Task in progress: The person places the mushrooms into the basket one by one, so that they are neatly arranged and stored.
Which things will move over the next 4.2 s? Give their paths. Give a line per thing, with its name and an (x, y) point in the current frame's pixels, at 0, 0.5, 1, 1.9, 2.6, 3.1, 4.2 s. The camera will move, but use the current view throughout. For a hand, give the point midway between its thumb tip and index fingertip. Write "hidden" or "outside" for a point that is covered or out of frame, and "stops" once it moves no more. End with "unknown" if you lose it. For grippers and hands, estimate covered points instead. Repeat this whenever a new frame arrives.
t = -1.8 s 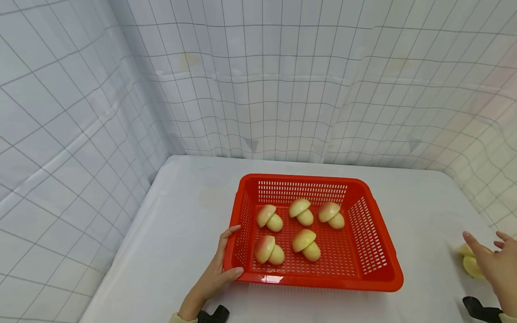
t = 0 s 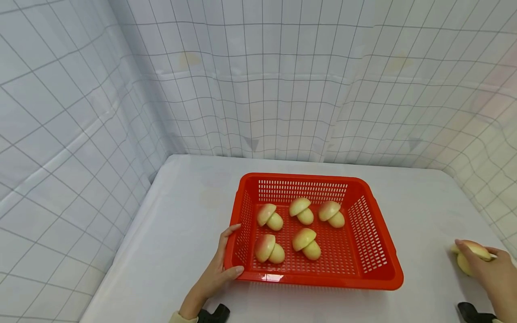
yellow toy mushroom with a reddish cap: (471, 256) (464, 250) (452, 241) (420, 230) (391, 225) (381, 223) (346, 230)
right hand: (465, 248) (461, 242) (450, 232) (415, 220) (383, 214) (368, 215) (329, 225)

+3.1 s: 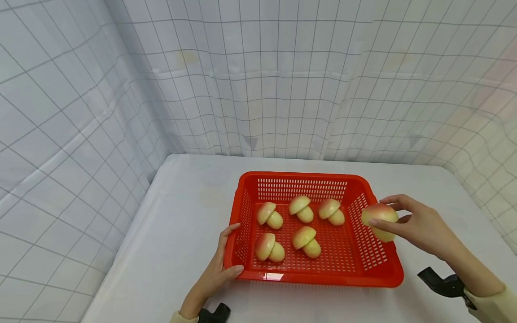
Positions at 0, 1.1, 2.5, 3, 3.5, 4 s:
yellow toy mushroom with a reddish cap: (380, 221) (346, 228) (338, 242) stops
right hand: (368, 212) (329, 223) (322, 238) stops

